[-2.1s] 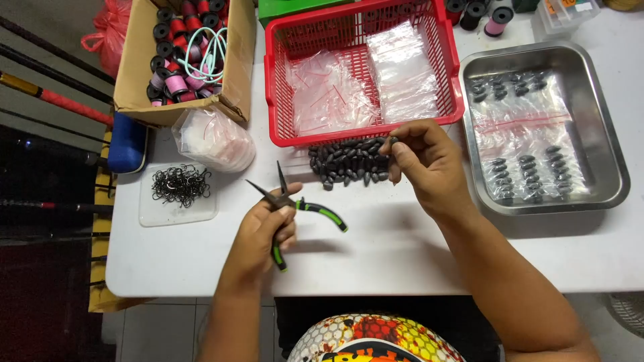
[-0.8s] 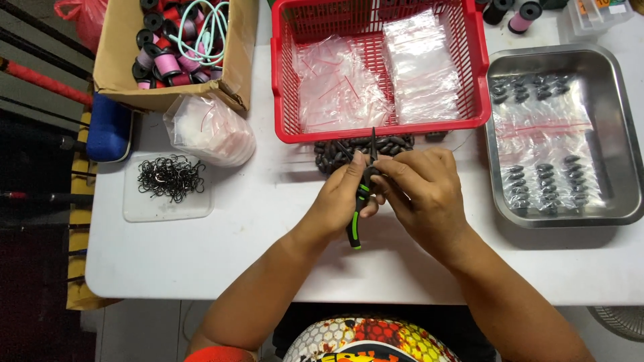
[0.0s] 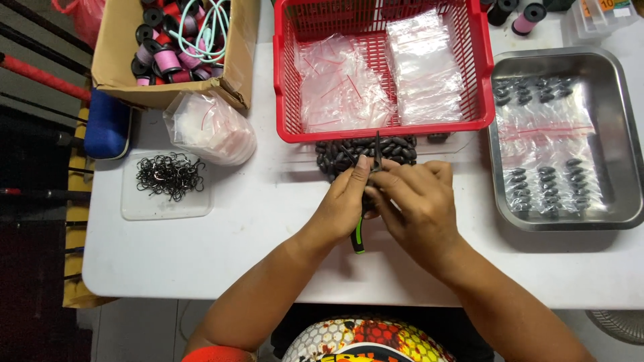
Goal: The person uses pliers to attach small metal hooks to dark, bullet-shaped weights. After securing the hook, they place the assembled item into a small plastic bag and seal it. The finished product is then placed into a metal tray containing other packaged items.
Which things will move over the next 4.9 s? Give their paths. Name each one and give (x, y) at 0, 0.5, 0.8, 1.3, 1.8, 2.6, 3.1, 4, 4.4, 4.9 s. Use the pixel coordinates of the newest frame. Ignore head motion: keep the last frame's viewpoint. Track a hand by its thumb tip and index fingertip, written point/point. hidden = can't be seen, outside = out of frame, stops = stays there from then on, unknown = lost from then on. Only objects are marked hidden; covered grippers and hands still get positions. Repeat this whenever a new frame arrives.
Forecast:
green and black needle-nose pliers: (369, 187) (369, 190) (373, 186) (378, 184) (378, 185) (376, 184) (375, 183) (377, 184) (388, 197) (364, 219)
dark bullet-shaped weight: (373, 178) (374, 177) (380, 173) (400, 172) (411, 159) (435, 151) (426, 150) (391, 170) (414, 172) (425, 181)
left hand: (366, 159)/(400, 169) (369, 161)/(402, 173) (366, 162)/(399, 174) (367, 157)/(401, 171) (365, 153)/(399, 167) (369, 150)/(402, 163) (369, 153)/(399, 165) (367, 155)/(400, 168) (378, 167)/(409, 186) (353, 197)/(374, 208)
right hand: (368, 185)/(369, 176) (367, 184)/(371, 177) (379, 176)/(383, 168) (398, 172)/(397, 163) (414, 163)/(415, 148) (440, 155)/(431, 139) (435, 153)/(424, 139) (394, 174)/(397, 161) (410, 173)/(408, 164) (425, 187)/(423, 175)

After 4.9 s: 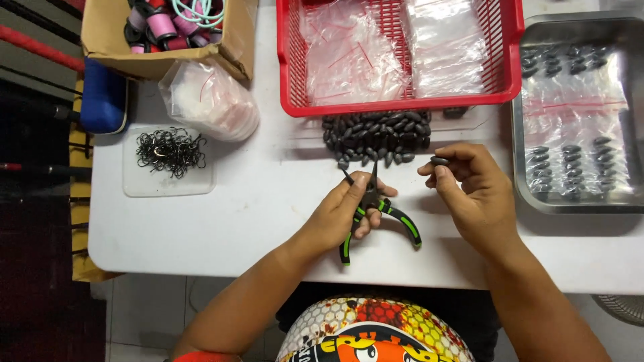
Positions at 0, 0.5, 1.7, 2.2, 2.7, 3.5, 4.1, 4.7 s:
green and black needle-nose pliers: (372, 200) (415, 216) stops
dark bullet-shaped weight: (440, 161) (472, 184) (421, 214) (417, 209) (416, 209) (417, 212) (416, 209) (419, 215)
left hand: (361, 177)/(383, 189) (426, 205)/(412, 198) (436, 255)/(397, 195) (435, 257)/(394, 192) stops
right hand: (438, 167)/(437, 154) (471, 188)/(474, 178) (426, 221)/(420, 212) (423, 216)/(417, 210) (425, 213)/(417, 207) (424, 221)/(418, 215) (423, 213)/(416, 211) (430, 220)/(421, 216)

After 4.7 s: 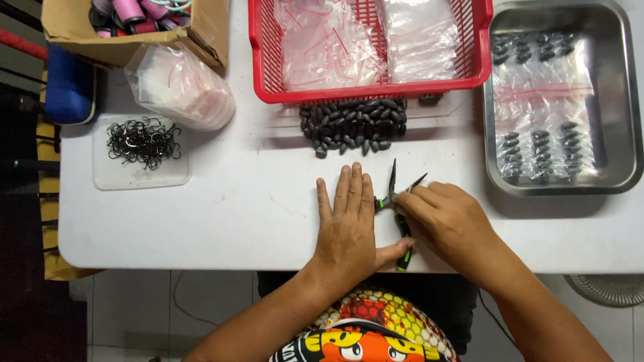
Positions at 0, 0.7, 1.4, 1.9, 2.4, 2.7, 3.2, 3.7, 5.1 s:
green and black needle-nose pliers: (392, 203) (378, 200) (380, 207) (378, 202) stops
dark bullet-shaped weight: (396, 200) (432, 197) (418, 204) (400, 190) (379, 197) (375, 197) (383, 192) (382, 191) (379, 200)
left hand: (414, 242)/(369, 176) (400, 234)/(372, 174) (424, 249)/(420, 196) (402, 247)/(357, 184) (391, 249)/(362, 179) (389, 248)/(360, 179) (390, 248)/(362, 179) (390, 248)/(362, 179) (379, 251)/(362, 179)
right hand: (407, 205)/(398, 202) (432, 204)/(431, 190) (420, 205)/(410, 197) (400, 197)/(396, 184) (390, 210)/(384, 206) (387, 207)/(381, 205) (391, 202)/(386, 197) (392, 204)/(386, 199) (387, 206)/(381, 205)

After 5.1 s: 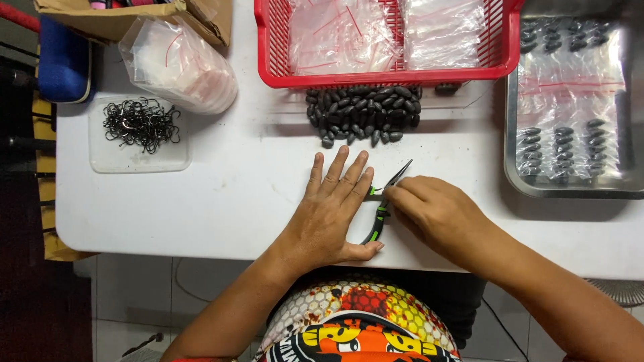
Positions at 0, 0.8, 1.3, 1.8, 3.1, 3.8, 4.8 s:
dark bullet-shaped weight: (387, 193) (386, 192) (394, 197) (386, 194) (420, 206) (414, 204) (409, 201)
left hand: (384, 246)/(371, 170) (384, 247)/(372, 170) (383, 246)/(371, 170) (383, 246)/(371, 170) (397, 244)/(395, 185) (405, 255)/(412, 207) (410, 266)/(407, 200)
right hand: (396, 200)/(389, 199) (393, 201)/(392, 198) (397, 204)/(394, 200) (390, 204)/(386, 198) (424, 209)/(424, 197) (419, 206)/(414, 195) (407, 207)/(408, 194)

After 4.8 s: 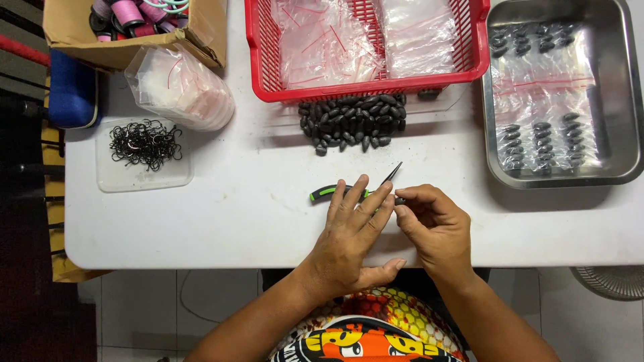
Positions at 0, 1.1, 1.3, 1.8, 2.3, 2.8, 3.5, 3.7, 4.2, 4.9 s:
dark bullet-shaped weight: (399, 201) (401, 194) (401, 198) (416, 188) (381, 194) (381, 195) (381, 201) (378, 200) (379, 195) (408, 202)
left hand: (404, 263)/(396, 199) (403, 260)/(396, 203) (399, 255)/(391, 203) (385, 234)/(367, 182) stops
right hand: (398, 207)/(399, 195) (401, 200)/(406, 190) (406, 200)/(412, 192) (415, 192)/(409, 182) (384, 195)/(382, 189) (380, 197)/(379, 192) (378, 205)/(379, 198) (378, 203)/(378, 196) (378, 196)/(380, 191) (407, 205)/(408, 198)

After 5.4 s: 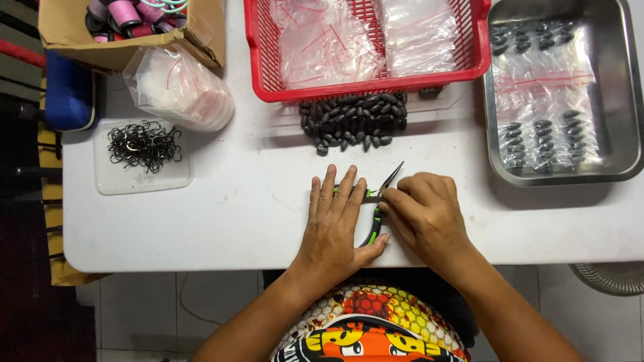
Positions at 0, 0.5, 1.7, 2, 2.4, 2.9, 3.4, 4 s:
dark bullet-shaped weight: (384, 199) (381, 191) (406, 211) (408, 209) (445, 194) (439, 196) (390, 212) (379, 165)
left hand: (387, 236)/(364, 180) (387, 236)/(364, 180) (403, 249)/(399, 208) (405, 252)/(400, 211) (388, 232)/(366, 183) (354, 201)/(352, 180) (400, 222)/(398, 202) (385, 172)/(379, 164)
right hand: (382, 203)/(385, 197) (380, 193)/(382, 188) (405, 221)/(407, 208) (408, 219)/(409, 207) (443, 200)/(448, 192) (440, 203)/(439, 196) (390, 217)/(391, 204) (344, 56)/(340, 43)

